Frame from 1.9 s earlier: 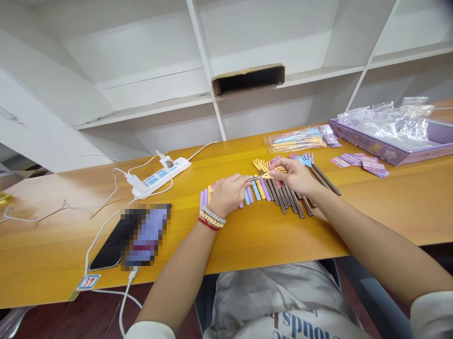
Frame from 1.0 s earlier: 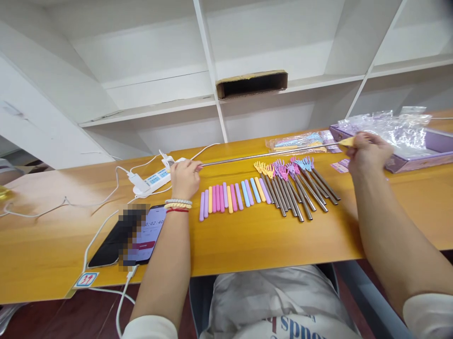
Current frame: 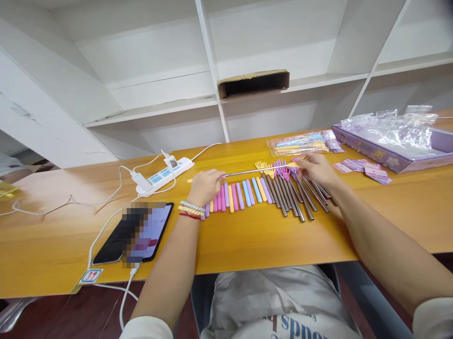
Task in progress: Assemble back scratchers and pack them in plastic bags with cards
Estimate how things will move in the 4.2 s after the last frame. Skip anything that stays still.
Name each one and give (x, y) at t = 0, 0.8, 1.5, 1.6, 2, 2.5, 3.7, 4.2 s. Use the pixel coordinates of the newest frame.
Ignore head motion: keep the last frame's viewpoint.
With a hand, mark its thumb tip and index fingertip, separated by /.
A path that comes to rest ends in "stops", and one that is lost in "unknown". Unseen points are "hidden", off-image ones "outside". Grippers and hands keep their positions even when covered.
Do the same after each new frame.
yellow telescopic back scratcher: (248, 172) (249, 176) (260, 153) (262, 153) (273, 156) (273, 155) (246, 180) (252, 165)
left hand: (220, 177)/(223, 177) (243, 178)/(243, 180) (196, 167)/(201, 165) (190, 168)/(194, 166) (190, 169)/(193, 167) (191, 169)/(194, 166) (251, 182)/(244, 184) (222, 173)/(218, 175)
right hand: (296, 161)/(298, 165) (274, 167)/(273, 164) (340, 135)/(341, 135) (356, 133)/(355, 134) (379, 133)/(377, 135) (380, 135)/(376, 137) (265, 181)/(264, 177) (298, 153)/(300, 162)

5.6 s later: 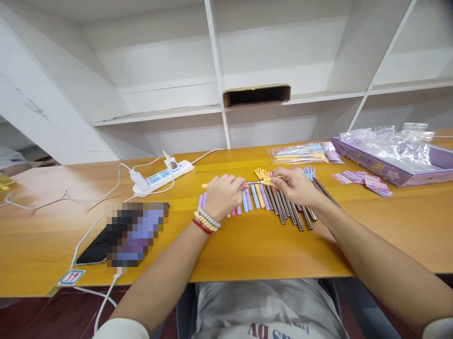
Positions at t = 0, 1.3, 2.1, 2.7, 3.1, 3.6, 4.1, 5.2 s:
yellow telescopic back scratcher: (244, 184) (307, 164) (298, 171) (292, 173) (293, 175) (292, 176) (292, 174) (288, 179)
left hand: (246, 185)/(241, 187) (250, 196)/(249, 188) (252, 222)/(247, 187) (247, 214)/(243, 186) (244, 203)/(241, 186) (245, 200)/(243, 186) (244, 197)/(241, 184) (241, 192)/(241, 187)
right hand: (272, 180)/(274, 188) (291, 162)/(288, 174) (292, 171)/(298, 181) (288, 175)/(295, 185) (288, 176)/(295, 186) (287, 176)/(294, 186) (286, 176)/(295, 186) (285, 183)/(295, 189)

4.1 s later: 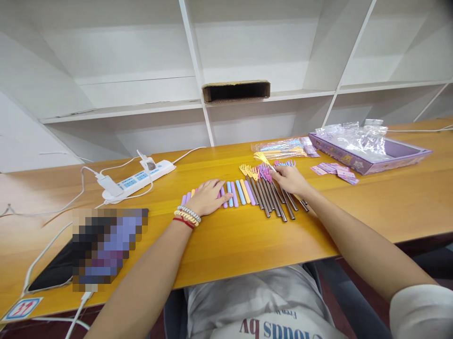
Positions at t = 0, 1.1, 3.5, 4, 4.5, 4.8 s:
yellow telescopic back scratcher: (275, 169) (271, 174) hidden (373, 135) (247, 182) (239, 216)
clear plastic bag: hidden hidden hidden (369, 136) (266, 146) (225, 158)
left hand: (230, 195)/(226, 183) (227, 190)/(226, 185) (226, 193)/(228, 193) (227, 194)/(228, 194) (232, 184)/(238, 182) (233, 181)/(235, 178)

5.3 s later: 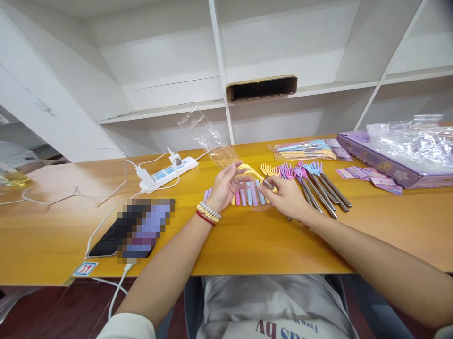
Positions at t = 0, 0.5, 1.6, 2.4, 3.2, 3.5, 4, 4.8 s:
yellow telescopic back scratcher: (265, 181) (271, 173) (263, 181) (263, 179) (262, 181) (261, 178) (259, 181) (239, 175)
clear plastic bag: (218, 149) (237, 149) (194, 139) (206, 158) (227, 163) (232, 163) (231, 168) (214, 163)
left hand: (238, 167)/(242, 164) (263, 197)/(260, 184) (238, 171)/(227, 162) (239, 168)/(236, 169) (239, 169)/(240, 173) (246, 176)/(247, 177) (239, 169)/(240, 169) (213, 157)/(214, 161)
right hand: (261, 188)/(264, 191) (262, 186)/(264, 183) (265, 185)/(264, 188) (265, 186)/(266, 190) (264, 187)/(262, 188) (265, 185)/(262, 183) stops

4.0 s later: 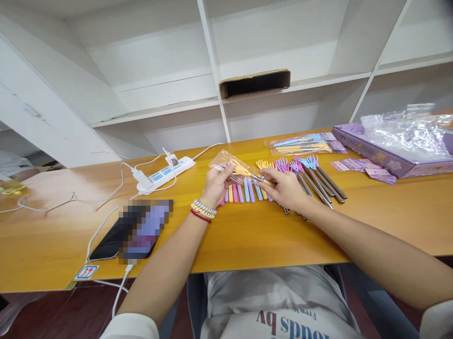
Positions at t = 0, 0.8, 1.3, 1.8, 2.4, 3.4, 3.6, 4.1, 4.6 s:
yellow telescopic back scratcher: (255, 177) (235, 172) (234, 171) (236, 169) (235, 171) (235, 169) (234, 171) (228, 170) (230, 170)
clear plastic bag: (226, 166) (209, 162) (208, 161) (211, 158) (210, 158) (205, 154) (206, 156) (215, 161) (217, 160)
left hand: (235, 166)/(236, 167) (208, 156)/(209, 159) (224, 162)/(226, 165) (234, 167)/(234, 168) (234, 167)/(233, 167) (231, 165)/(234, 168) (235, 168)/(235, 170) (230, 165)/(232, 169) (234, 167)/(234, 173)
right hand: (260, 184)/(258, 176) (261, 188)/(259, 178) (259, 188)/(259, 179) (260, 185)/(260, 180) (260, 186)/(259, 182) (261, 185)/(260, 183) (259, 188)/(259, 183) (259, 197)/(251, 186) (258, 192)/(254, 172)

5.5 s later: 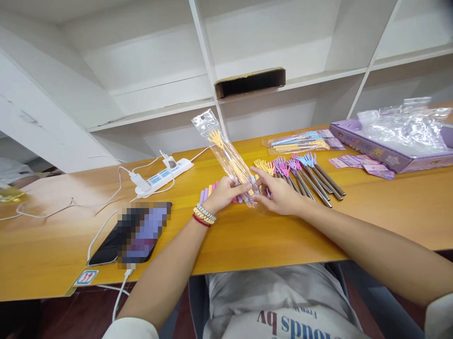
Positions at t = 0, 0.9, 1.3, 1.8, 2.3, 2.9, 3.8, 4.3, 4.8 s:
yellow telescopic back scratcher: (232, 163) (229, 162) (233, 160) (223, 160) (227, 160) (240, 162) (248, 161) (250, 169) (259, 190)
clear plastic bag: (228, 157) (224, 156) (229, 155) (218, 154) (222, 154) (235, 152) (247, 150) (249, 163) (260, 183)
left hand: (252, 186)/(251, 191) (242, 173)/(242, 176) (250, 181)/(245, 172) (244, 176)/(234, 163) (246, 179)/(238, 166) (254, 194)/(248, 172) (255, 193)/(252, 174) (257, 199)/(256, 179) (260, 219)/(255, 202)
right hand: (256, 196)/(250, 170) (257, 196)/(248, 177) (256, 195)/(250, 175) (256, 197)/(248, 181) (255, 198)/(252, 197) (256, 193)/(259, 195) (255, 191)/(253, 174) (255, 189)/(256, 171) (256, 185)/(263, 158)

